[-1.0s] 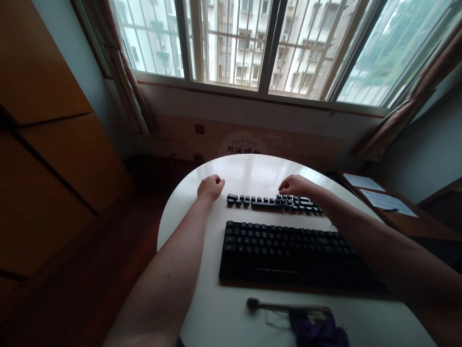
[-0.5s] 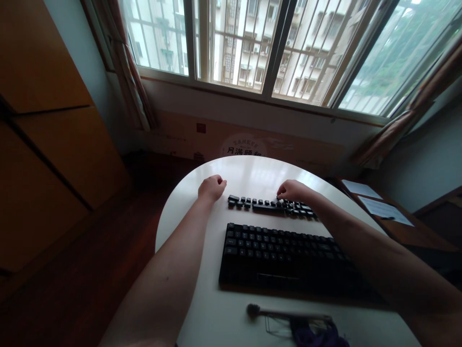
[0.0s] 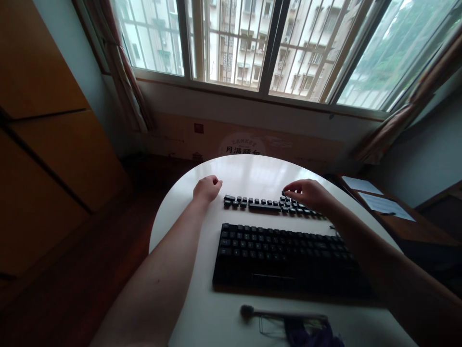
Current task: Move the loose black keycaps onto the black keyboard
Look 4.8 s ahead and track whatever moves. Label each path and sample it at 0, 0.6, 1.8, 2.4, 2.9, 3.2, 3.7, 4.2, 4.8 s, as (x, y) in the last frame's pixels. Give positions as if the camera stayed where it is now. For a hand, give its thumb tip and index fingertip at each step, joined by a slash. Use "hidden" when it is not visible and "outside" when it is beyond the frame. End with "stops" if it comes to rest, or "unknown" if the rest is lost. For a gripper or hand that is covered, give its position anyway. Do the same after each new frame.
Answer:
small black keycap: (284, 193) (295, 253) (292, 256) stops
right hand: (286, 195)/(284, 195) (302, 258)/(293, 258) (300, 260)/(300, 265) (298, 259)/(297, 265) (298, 260)/(299, 267) (298, 260)/(301, 270) (303, 265)/(299, 273) (306, 238)/(294, 240) (302, 221)/(293, 221)

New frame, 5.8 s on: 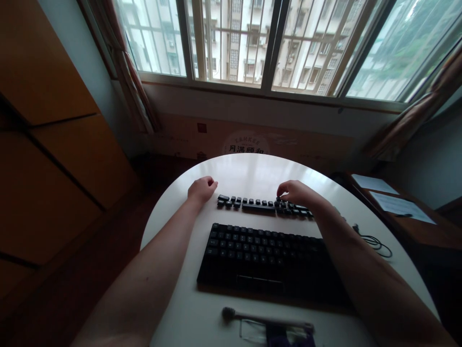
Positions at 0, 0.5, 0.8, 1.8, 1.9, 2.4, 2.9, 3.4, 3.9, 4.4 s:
small black keycap: (279, 199) (277, 196) (278, 184) (294, 257) (294, 257) (291, 261) stops
right hand: (284, 198)/(278, 197) (280, 196)/(275, 194) (280, 183)/(277, 180) (301, 261)/(293, 258) (301, 261)/(292, 258) (299, 265)/(290, 263) (298, 263)/(295, 268) (297, 263)/(293, 270) (298, 263)/(296, 271) (296, 266)/(293, 269)

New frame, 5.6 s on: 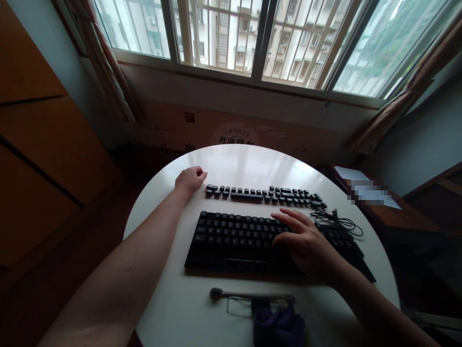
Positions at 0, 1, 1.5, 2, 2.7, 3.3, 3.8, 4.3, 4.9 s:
small black keycap: (271, 188) (271, 188) (268, 185) (283, 228) (281, 241) (279, 244) stops
right hand: (288, 241)/(274, 248) (277, 186)/(273, 185) (272, 185)/(268, 186) (289, 233)/(287, 234) (289, 245)/(284, 249) (287, 245)/(290, 257) (291, 241)/(285, 243) (287, 242)/(283, 249) (287, 186)/(284, 186)

